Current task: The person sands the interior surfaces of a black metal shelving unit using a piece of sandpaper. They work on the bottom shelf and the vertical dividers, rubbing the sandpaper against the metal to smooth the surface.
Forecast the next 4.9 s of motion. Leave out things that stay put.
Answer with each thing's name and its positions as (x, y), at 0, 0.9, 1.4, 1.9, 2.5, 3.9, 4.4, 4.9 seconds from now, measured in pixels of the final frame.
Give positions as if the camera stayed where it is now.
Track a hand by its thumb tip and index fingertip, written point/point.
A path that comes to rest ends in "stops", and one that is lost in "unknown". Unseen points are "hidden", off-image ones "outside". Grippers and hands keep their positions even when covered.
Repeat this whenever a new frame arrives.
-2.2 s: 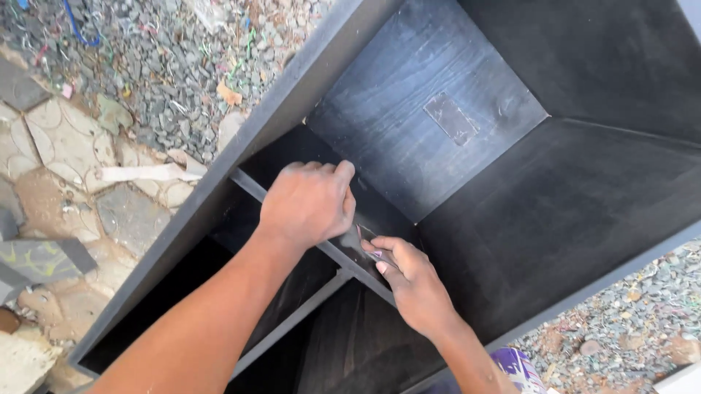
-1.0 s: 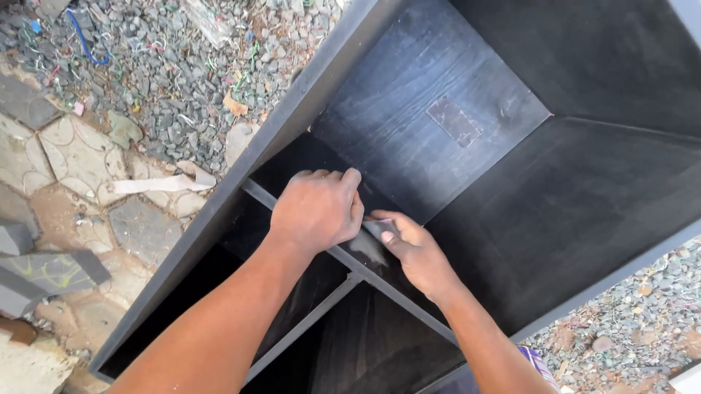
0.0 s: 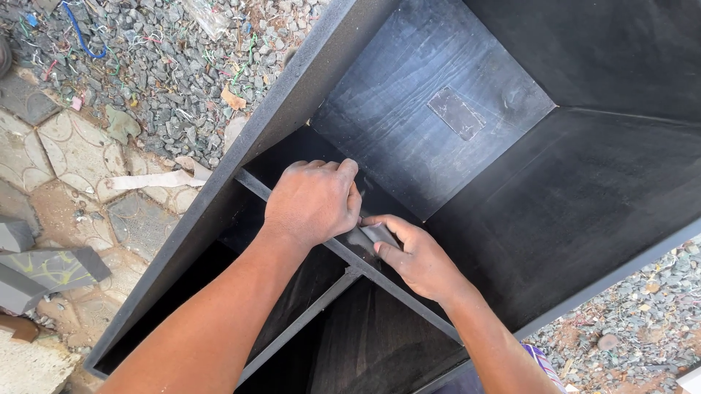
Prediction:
gray sandpaper sheet with purple backing: (379, 235) (376, 243) (382, 250) (369, 234) (368, 235) (378, 232) (366, 243) (377, 238)
left hand: (347, 191)/(348, 179) (346, 184)/(340, 190) (349, 190)/(343, 187) (349, 192)/(343, 186) (350, 189)/(344, 186) (348, 187)/(342, 187) stops
right hand: (377, 245)/(361, 224) (389, 255)/(373, 240) (398, 262)/(385, 253) (375, 238)/(363, 231) (375, 236)/(359, 222) (385, 236)/(374, 214) (378, 247)/(359, 239) (391, 244)/(371, 236)

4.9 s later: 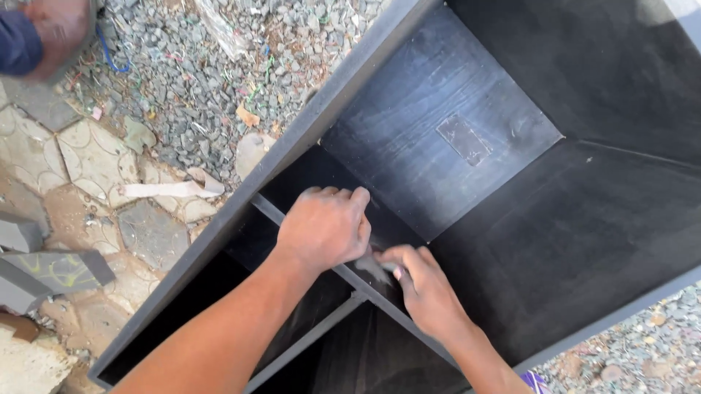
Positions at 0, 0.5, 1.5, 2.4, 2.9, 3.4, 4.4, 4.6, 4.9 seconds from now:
gray sandpaper sheet with purple backing: (386, 263) (380, 269) (381, 257) (387, 267) (385, 238) (387, 244) (382, 198) (381, 203) (384, 205)
left hand: (358, 213)/(351, 215) (355, 214)/(350, 214) (354, 213)/(348, 215) (356, 221)/(349, 206) (361, 211)/(351, 214) (360, 213)/(350, 217) (367, 170)/(368, 182) (372, 173)/(373, 183) (371, 175)/(373, 184)
right hand: (400, 270)/(380, 260) (392, 277)/(373, 265) (400, 279)/(370, 268) (389, 280)/(385, 255) (368, 240)/(364, 230) (379, 247)/(380, 233) (386, 203)/(375, 191) (386, 206)/(377, 192) (385, 207)/(382, 194)

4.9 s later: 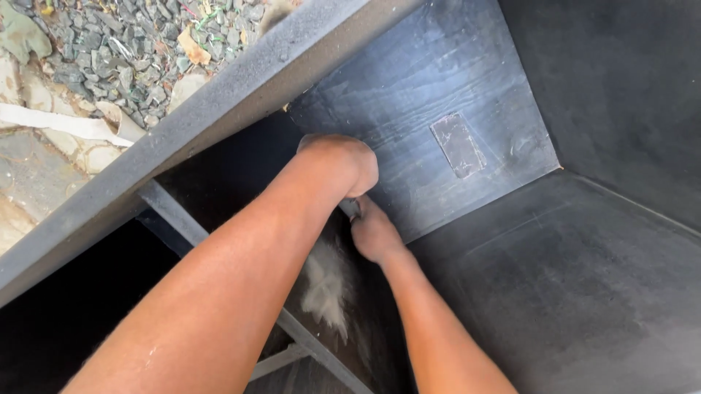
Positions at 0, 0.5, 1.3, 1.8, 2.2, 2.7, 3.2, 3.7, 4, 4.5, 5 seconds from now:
gray sandpaper sheet with purple backing: (350, 208) hidden hidden (349, 204) (362, 218) (424, 220) (421, 213) (415, 213) (415, 204) (419, 206) (415, 201)
left hand: (345, 177)/(344, 187) (338, 171)/(345, 184) (338, 175)/(346, 177) (334, 175)/(343, 177) (330, 170)/(340, 179) (390, 188)/(395, 190) (394, 185)/(399, 185) (393, 183)/(398, 183) (390, 171)/(398, 171) (403, 179)/(407, 178) (403, 176)/(411, 172)
right hand: (352, 212)/(351, 193) (359, 213)/(354, 199) (362, 200)/(358, 197) (349, 204)/(343, 209) (351, 205)/(353, 195) (426, 194)/(424, 191) (429, 199)/(419, 190) (429, 188)/(415, 194) (428, 189)/(415, 186) (433, 181)/(421, 185) (442, 164)/(426, 178)

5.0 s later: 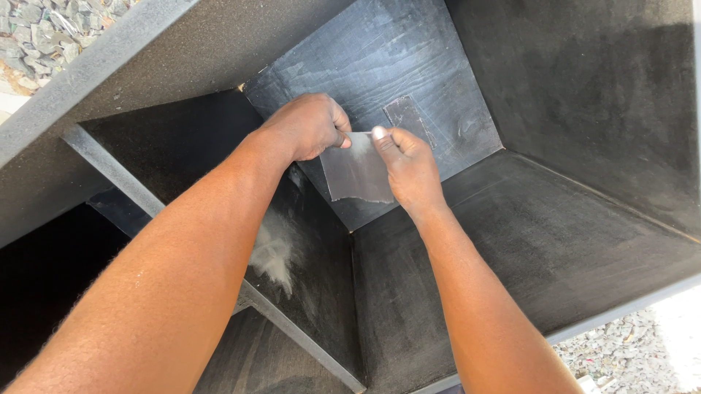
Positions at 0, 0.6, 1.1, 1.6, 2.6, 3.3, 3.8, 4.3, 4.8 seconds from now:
gray sandpaper sheet with purple backing: (356, 169) (360, 169) (361, 174) (364, 175) (361, 178) (362, 178) (360, 171) (365, 167) (370, 163)
left hand: (344, 145)/(352, 142) (333, 142)/(341, 142) (339, 148)/(346, 144) (343, 148)/(348, 144) (351, 146)/(349, 150) (349, 146)/(355, 147) (342, 138)/(348, 140) (323, 133)/(326, 135) (326, 131)/(329, 138)
right hand: (378, 133)/(365, 147) (376, 131)/(365, 140) (389, 128)/(369, 140) (375, 143)/(372, 142) (389, 124)/(367, 135) (383, 127)/(364, 134) (385, 129)/(368, 131) (392, 126)/(376, 131) (407, 125)/(389, 133)

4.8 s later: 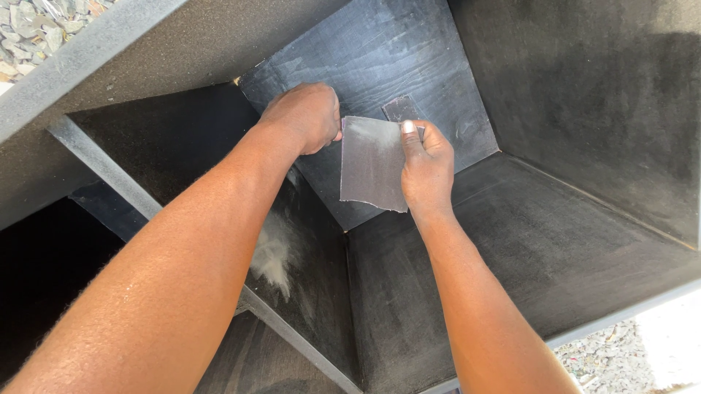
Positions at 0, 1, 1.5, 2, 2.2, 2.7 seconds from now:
gray sandpaper sheet with purple backing: (372, 163) (376, 164) (374, 164) (347, 184) (321, 180) (298, 178)
left hand: (327, 129)/(330, 137) (318, 113)/(328, 128) (319, 106)/(326, 125) (307, 121)/(321, 135) (342, 129)/(322, 144) (375, 105)/(339, 103)
right hand: (411, 125)/(393, 133) (416, 129)/(398, 138) (415, 128)/(397, 138) (354, 174)/(341, 152) (342, 186)/(321, 158) (305, 187)/(297, 164)

